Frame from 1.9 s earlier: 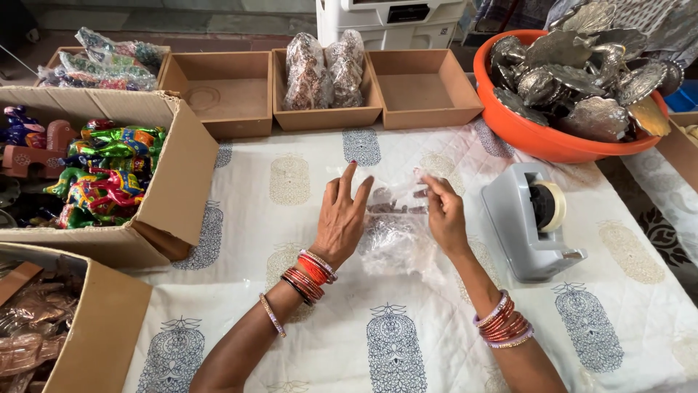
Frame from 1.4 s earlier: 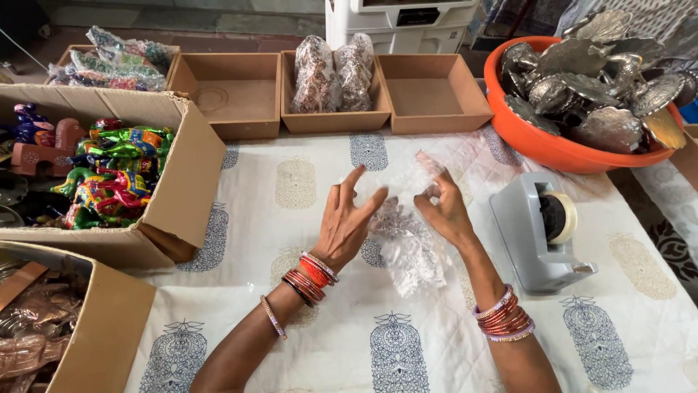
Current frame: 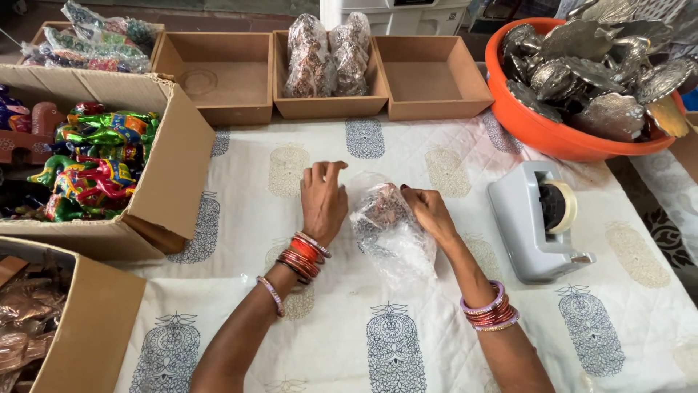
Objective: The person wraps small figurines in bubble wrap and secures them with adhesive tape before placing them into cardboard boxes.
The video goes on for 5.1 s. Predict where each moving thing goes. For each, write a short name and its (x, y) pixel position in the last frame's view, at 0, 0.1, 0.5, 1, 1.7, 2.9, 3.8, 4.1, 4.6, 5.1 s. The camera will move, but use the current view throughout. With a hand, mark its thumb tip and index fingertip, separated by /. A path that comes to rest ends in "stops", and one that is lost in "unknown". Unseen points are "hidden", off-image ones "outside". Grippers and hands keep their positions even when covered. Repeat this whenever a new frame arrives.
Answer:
small copper-brown figurine: (383, 207) (385, 207) (396, 210) (395, 208) (364, 191) (373, 219) (375, 190) (384, 203) (381, 219) (383, 208)
clear bubble wrap sheet: (393, 227) (393, 229) (404, 237) (401, 222) (381, 191) (384, 217) (381, 205) (385, 210) (387, 219) (386, 213)
pale blue-white cloth: hidden hidden hidden (409, 243) (451, 199) (462, 203) stops
left hand: (338, 188)/(340, 167) (338, 175)/(346, 160) (393, 227)/(391, 176) (385, 232)/(379, 167) (351, 189)/(352, 174) (358, 197)/(370, 203) (365, 202)/(355, 170) (387, 218)/(371, 179) (362, 219)/(362, 189) (379, 227)/(367, 187)
right hand: (403, 188)/(411, 214) (405, 188)/(412, 215) (419, 189)/(411, 182) (418, 266)/(420, 193) (462, 211)/(482, 178) (404, 234)/(402, 219) (458, 208)/(457, 189) (382, 256)/(392, 221) (415, 220)/(416, 200) (409, 228)/(406, 208)

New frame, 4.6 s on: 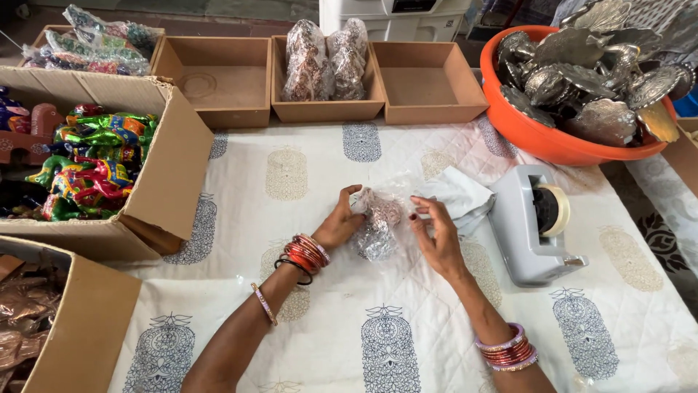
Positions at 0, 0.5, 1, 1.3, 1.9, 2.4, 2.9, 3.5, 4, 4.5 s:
small copper-brown figurine: (378, 218) (380, 207) (378, 224) (377, 236) (378, 246) (381, 247) (384, 248) (383, 257) (376, 243) (379, 232)
clear bubble wrap sheet: (384, 218) (383, 213) (367, 219) (397, 244) (376, 238) (391, 242) (386, 251) (383, 243) (375, 232) (370, 231)
left hand: (360, 219)/(360, 190) (376, 226)/(365, 187) (384, 254)/(378, 241) (391, 246)/(405, 220) (368, 253)/(364, 249) (364, 246)/(378, 236) (365, 252)/(374, 245) (372, 273)/(376, 269) (368, 258)/(372, 254) (367, 249)/(369, 244)
right hand: (412, 219)/(413, 200) (405, 228)/(403, 208) (391, 236)/(369, 250) (437, 208)/(421, 224) (387, 241)/(386, 236) (386, 254)/(395, 205) (402, 193)/(397, 187) (394, 180)/(393, 173) (392, 179)/(389, 170) (375, 258)/(373, 222)

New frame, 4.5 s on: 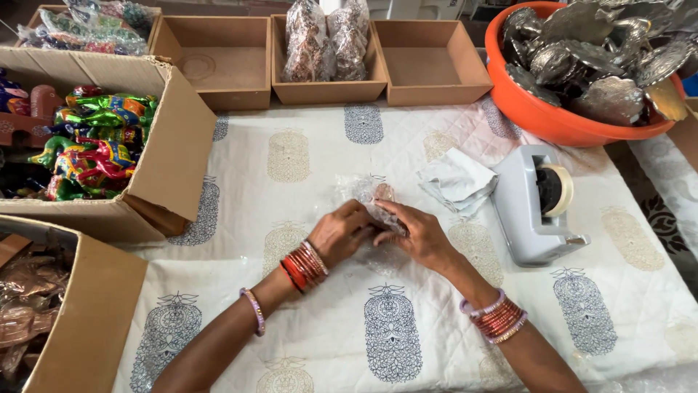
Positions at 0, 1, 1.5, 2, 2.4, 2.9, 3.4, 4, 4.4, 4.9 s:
left hand: (371, 229)/(372, 223) (376, 244)/(382, 243) (373, 242)/(385, 229) (391, 222)/(394, 199) (377, 226)/(374, 205) (382, 224)/(383, 174) (353, 192)/(339, 178) (354, 192)/(348, 182) (366, 208)/(369, 203) (373, 219)/(375, 202)
right hand: (378, 236)/(377, 200) (404, 243)/(399, 231) (400, 238)/(395, 217) (401, 235)/(399, 221) (410, 238)/(413, 228) (386, 228)/(385, 210) (383, 219)/(386, 210) (384, 214)/(383, 218) (382, 222)/(386, 214) (382, 224)/(376, 203)

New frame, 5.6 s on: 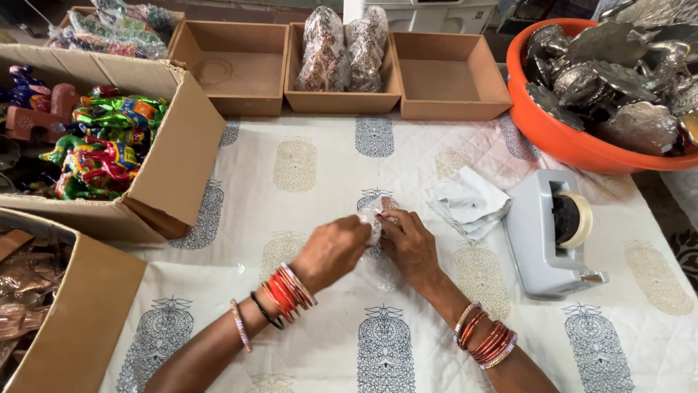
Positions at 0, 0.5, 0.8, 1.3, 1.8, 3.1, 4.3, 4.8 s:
small copper-brown figurine: (386, 221) (385, 217) (384, 219) (386, 216) (387, 214) (389, 216) (390, 206) (391, 205)
clear bubble wrap sheet: (378, 236) (379, 239) (378, 232) (382, 225) (384, 215) (396, 230) (393, 213) (398, 222)
left hand: (364, 242)/(361, 237) (361, 240)/(379, 243) (371, 238)/(368, 227) (368, 242)/(379, 235) (368, 243)/(375, 226) (379, 236)/(381, 212) (374, 230)/(388, 198) (385, 226)/(388, 203)
right hand: (382, 239)/(378, 218) (388, 234)/(378, 215) (390, 238)/(380, 214) (396, 249)/(387, 221) (386, 246)/(387, 226) (416, 239)/(430, 234) (395, 241)/(391, 229) (406, 230)/(426, 191)

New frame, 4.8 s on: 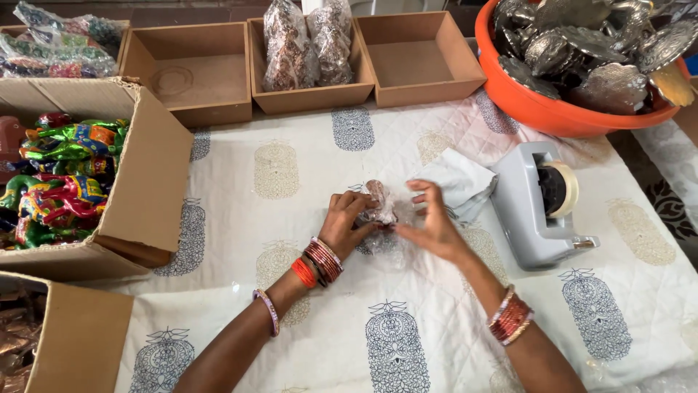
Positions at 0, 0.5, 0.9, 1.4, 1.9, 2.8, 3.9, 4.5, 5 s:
small copper-brown figurine: (376, 205) (377, 205) (373, 200) (372, 191) (376, 199) (360, 216) (370, 225) (368, 219) (365, 213)
clear bubble wrap sheet: (385, 222) (388, 223) (389, 213) (385, 210) (380, 214) (359, 216) (367, 226) (370, 224) (367, 215)
left hand: (373, 228)/(373, 203) (376, 233)/(384, 213) (363, 219)/(369, 204) (356, 216)/(358, 206) (367, 223)/(370, 216) (353, 209)/(357, 199) (363, 225)/(368, 207) (368, 239)/(372, 219) (367, 235)/(375, 216)
right hand: (394, 229)/(409, 186) (411, 215)/(408, 213) (414, 204)/(411, 208) (421, 203)/(419, 198) (401, 217)/(399, 215) (380, 235)/(390, 203) (382, 231)/(392, 211) (387, 226)/(387, 218) (388, 225)/(390, 218)

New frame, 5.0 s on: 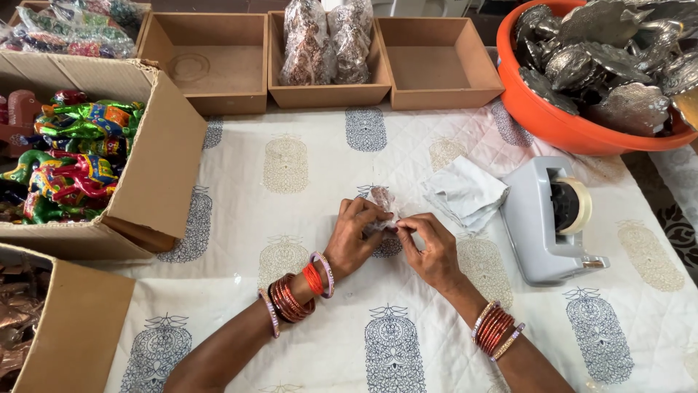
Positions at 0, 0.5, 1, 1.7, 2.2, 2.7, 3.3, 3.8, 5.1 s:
small copper-brown figurine: (378, 213) (376, 208) (375, 208) (377, 204) (379, 207) (372, 204) (380, 205) (366, 203) (383, 229)
clear bubble wrap sheet: (381, 215) (379, 210) (377, 206) (376, 206) (379, 208) (373, 205) (379, 206) (369, 204) (384, 228)
left hand: (379, 235)/(389, 216) (376, 236)/(383, 214) (381, 240)/(386, 222) (361, 197)/(363, 191) (374, 210)/(390, 218) (381, 219)/(370, 202) (395, 246)/(388, 197) (368, 221)/(368, 192) (371, 234)/(374, 205)
right hand: (401, 227)/(404, 220) (393, 238)/(393, 225) (398, 227)/(392, 210) (388, 230)/(394, 226) (392, 223)/(397, 231) (391, 232)/(400, 201) (393, 231)/(396, 218) (407, 226)/(406, 204) (402, 234)/(394, 229)

